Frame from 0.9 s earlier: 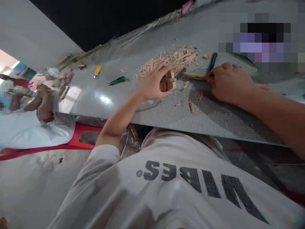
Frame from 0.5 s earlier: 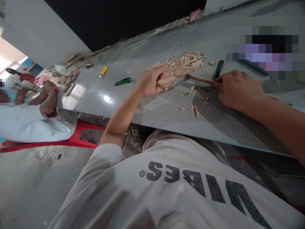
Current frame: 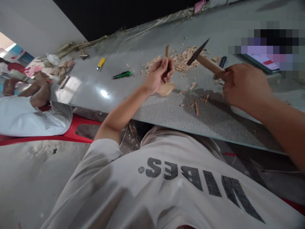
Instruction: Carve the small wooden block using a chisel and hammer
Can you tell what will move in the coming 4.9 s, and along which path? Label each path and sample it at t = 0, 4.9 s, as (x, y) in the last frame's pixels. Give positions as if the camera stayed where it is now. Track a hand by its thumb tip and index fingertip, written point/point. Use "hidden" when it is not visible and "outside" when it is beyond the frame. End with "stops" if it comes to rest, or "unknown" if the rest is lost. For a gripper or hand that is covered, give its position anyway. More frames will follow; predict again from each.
wooden-handled hammer: (213, 68) (214, 80)
right hand: (225, 79)/(222, 77) (217, 89)/(222, 84)

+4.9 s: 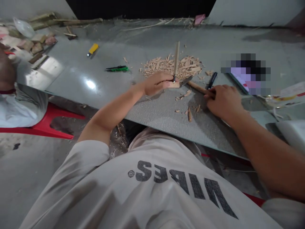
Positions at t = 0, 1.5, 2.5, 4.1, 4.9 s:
wooden-handled hammer: (204, 91) (211, 97) (211, 97) (211, 97) (204, 90)
wood chisel: hidden hidden (186, 114) hidden (185, 77)

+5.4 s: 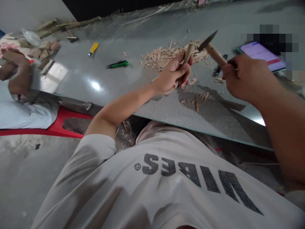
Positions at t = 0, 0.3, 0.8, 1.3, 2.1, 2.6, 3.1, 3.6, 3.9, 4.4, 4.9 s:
wooden-handled hammer: (219, 59) (224, 56) (251, 44) (227, 59) (246, 47) (227, 56) (219, 59) (228, 53) (229, 52) (240, 47) (209, 62)
wood chisel: (186, 60) (184, 62) (184, 63) (184, 64) (181, 67) (181, 66) (181, 67) (181, 67) (177, 69) (174, 65) (174, 65)
left hand: (192, 53)/(190, 66) (189, 54)/(189, 67) (190, 52)/(185, 69) (212, 50)/(197, 76) (190, 65)/(183, 71) (199, 62)/(184, 69) unknown
right hand: (221, 68)/(222, 72) (228, 69)/(225, 64) (253, 48)/(229, 59) (237, 54)/(223, 65) (249, 53)/(229, 61) (224, 65)/(226, 70) (222, 68)/(223, 73) (222, 64)/(219, 75) (226, 63)/(219, 71) (234, 58)/(220, 68) (214, 65)/(211, 72)

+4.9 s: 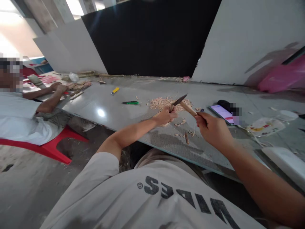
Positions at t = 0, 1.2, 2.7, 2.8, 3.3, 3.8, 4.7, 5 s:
wooden-handled hammer: (192, 113) (206, 105) (194, 111) (204, 105) (194, 111) (204, 106) (197, 111) (195, 111)
right hand: (195, 115)/(195, 119) (202, 115)/(199, 118) (197, 118)/(194, 118) (200, 116)/(196, 115) (196, 118)/(198, 124) (204, 116)/(200, 118) (197, 116)/(197, 122) (196, 117)/(196, 122)

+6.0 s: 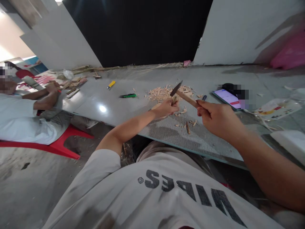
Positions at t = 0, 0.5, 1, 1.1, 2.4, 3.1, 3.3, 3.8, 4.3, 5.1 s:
wooden-handled hammer: (191, 102) (195, 97) (197, 97) (200, 95) (195, 98) (197, 97) (196, 97) (196, 99) (198, 96) (200, 92)
wood chisel: (173, 103) (171, 100) (171, 100) (170, 100) (171, 99) (169, 97) (169, 97) (169, 97) (170, 98) (172, 98)
left hand: (184, 110)/(170, 104) (185, 104)/(169, 102) (185, 105)/(169, 103) (184, 105)/(169, 103) (181, 103)/(170, 102) (182, 99)/(167, 98) (181, 101)/(168, 100) (184, 101)/(169, 101) (185, 101)/(169, 101) (182, 103)/(170, 102)

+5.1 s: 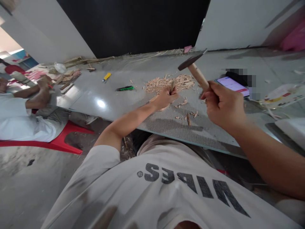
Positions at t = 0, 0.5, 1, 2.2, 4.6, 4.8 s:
wooden-handled hammer: (202, 81) (200, 82) (211, 74) (200, 81) (200, 80) (211, 72)
left hand: (183, 94)/(170, 93) (184, 95)/(170, 94) (184, 93)/(169, 93) (182, 86)/(167, 88) (182, 94)/(170, 94) (183, 94)/(169, 94)
right hand: (204, 95)/(198, 95) (205, 93)/(198, 92) (210, 92)/(204, 90) (204, 94)/(199, 92) (205, 95)/(199, 93) (211, 90)/(204, 92)

